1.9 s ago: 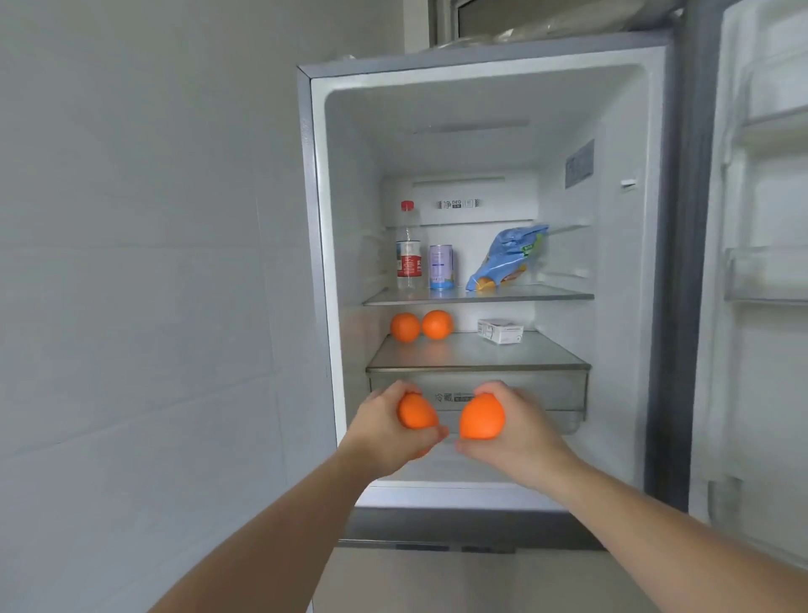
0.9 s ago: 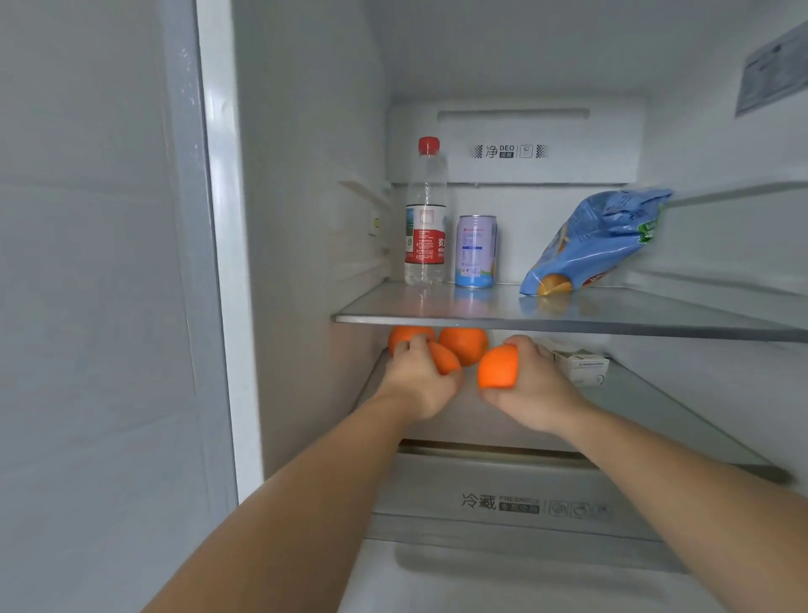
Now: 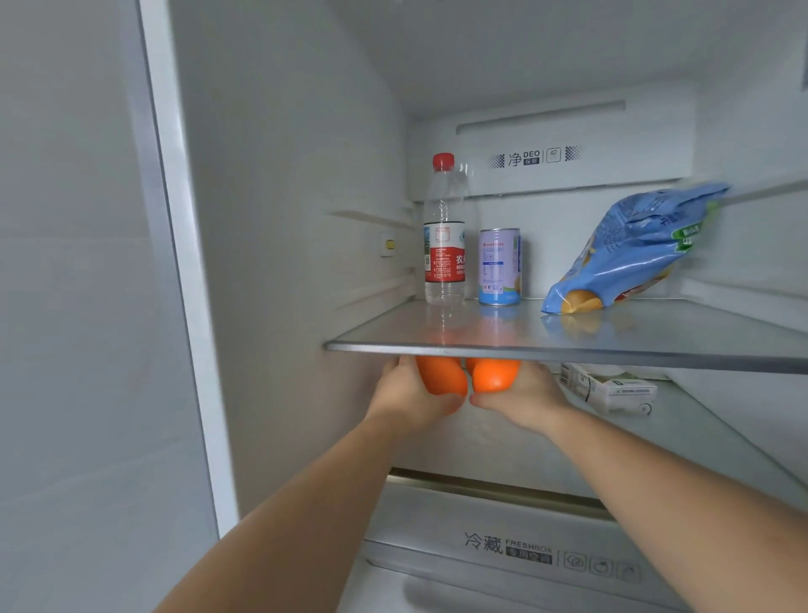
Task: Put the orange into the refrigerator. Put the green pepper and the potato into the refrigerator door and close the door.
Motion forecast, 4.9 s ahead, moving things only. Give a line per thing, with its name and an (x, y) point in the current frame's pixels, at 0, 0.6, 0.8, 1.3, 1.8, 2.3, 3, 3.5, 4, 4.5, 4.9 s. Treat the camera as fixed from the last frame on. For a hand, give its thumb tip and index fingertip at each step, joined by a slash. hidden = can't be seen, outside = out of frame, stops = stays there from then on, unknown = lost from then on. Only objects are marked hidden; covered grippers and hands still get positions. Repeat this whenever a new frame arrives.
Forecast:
orange: (441, 375) (432, 391) (432, 391) (432, 391) hidden hidden hidden hidden hidden hidden hidden
orange: (495, 374) (504, 389) (504, 389) (504, 389) hidden hidden hidden hidden hidden hidden hidden
left hand: (457, 399)/(422, 356) (417, 514)/(416, 426) (381, 588)/(401, 501) unknown
right hand: (468, 400)/(493, 370) (509, 518)/(551, 446) outside/(569, 514) unknown

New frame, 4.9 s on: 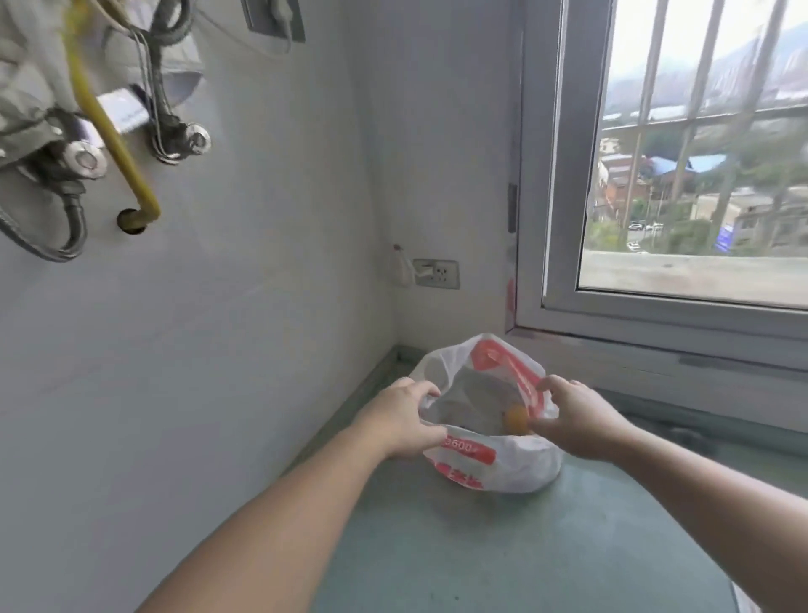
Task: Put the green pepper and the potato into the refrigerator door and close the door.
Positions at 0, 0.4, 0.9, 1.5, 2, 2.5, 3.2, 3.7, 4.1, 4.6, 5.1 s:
green pepper: hidden (471, 424) (478, 448) (492, 454) (497, 416) (530, 372) outside hidden hidden hidden hidden
potato: (516, 420) (516, 420) (505, 411) (518, 404) (530, 397) (614, 373) outside hidden hidden hidden hidden
left hand: (448, 430)/(443, 394) (474, 399)/(475, 381) (467, 457)/(476, 431) (468, 462)/(485, 428) (500, 429)/(499, 395) (541, 392)/(536, 351) outside unknown
right hand: (522, 416)/(531, 388) (516, 402)/(528, 391) (497, 405)/(497, 394) (521, 425)/(521, 407) (516, 402)/(520, 391) (585, 383)/(611, 366) outside unknown

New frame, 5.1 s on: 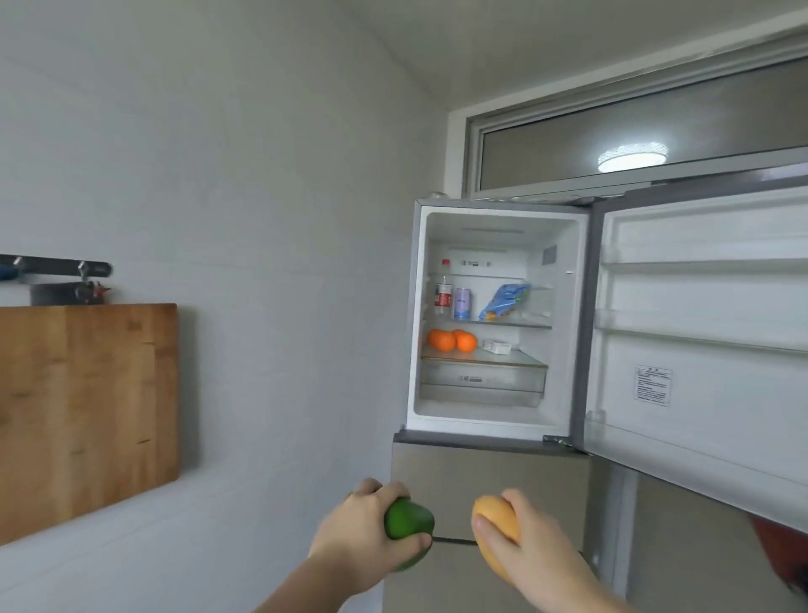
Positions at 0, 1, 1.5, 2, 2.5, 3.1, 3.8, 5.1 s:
green pepper: (408, 525) (574, 416) (608, 386) (645, 410) (637, 436) (634, 434) (616, 425) (635, 434)
potato: (495, 528) (617, 424) (653, 402) (700, 428) (700, 454) (703, 466) (680, 463) (680, 463)
left hand: (432, 534)/(415, 498) (588, 424)/(582, 406) (620, 400)/(620, 379) (653, 421)/(655, 402) (646, 434)/(651, 426) (640, 432)/(649, 425) (621, 422)/(626, 417) outside
right hand: (474, 512)/(492, 491) (596, 420)/(610, 415) (635, 406)/(647, 391) (687, 435)/(700, 422) (695, 457)/(693, 444) (681, 452)/(694, 448) (670, 433)/(684, 437) outside

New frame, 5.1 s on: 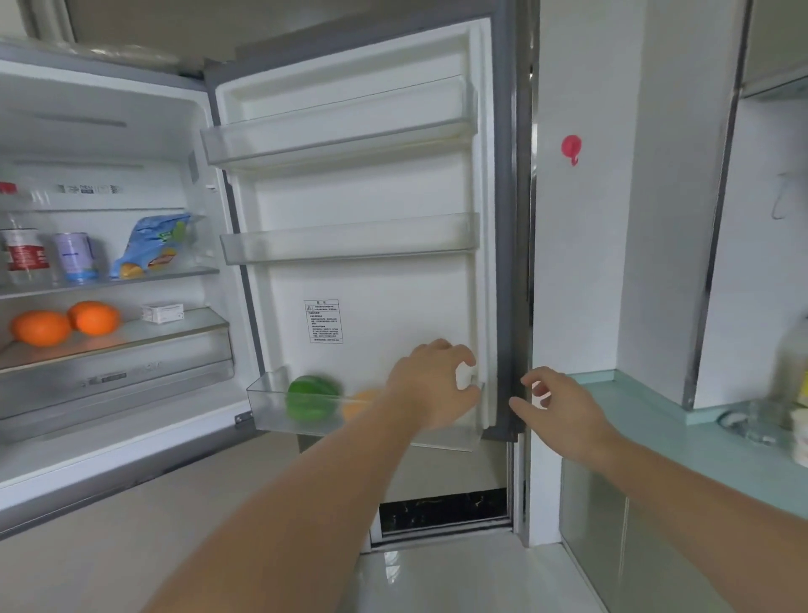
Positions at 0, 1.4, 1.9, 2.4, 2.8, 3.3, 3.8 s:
refrigerator door: (360, 253) (382, 255) (345, 270) (159, 279) (133, 271) (124, 280) (104, 269)
left hand: (476, 379)/(474, 357) (520, 324)/(522, 312) (445, 387)/(475, 346) (159, 480)/(126, 377) outside outside outside
right hand: (512, 398)/(519, 381) (527, 313)/(513, 327) (483, 350)/(464, 349) (186, 458)/(199, 377) outside outside outside

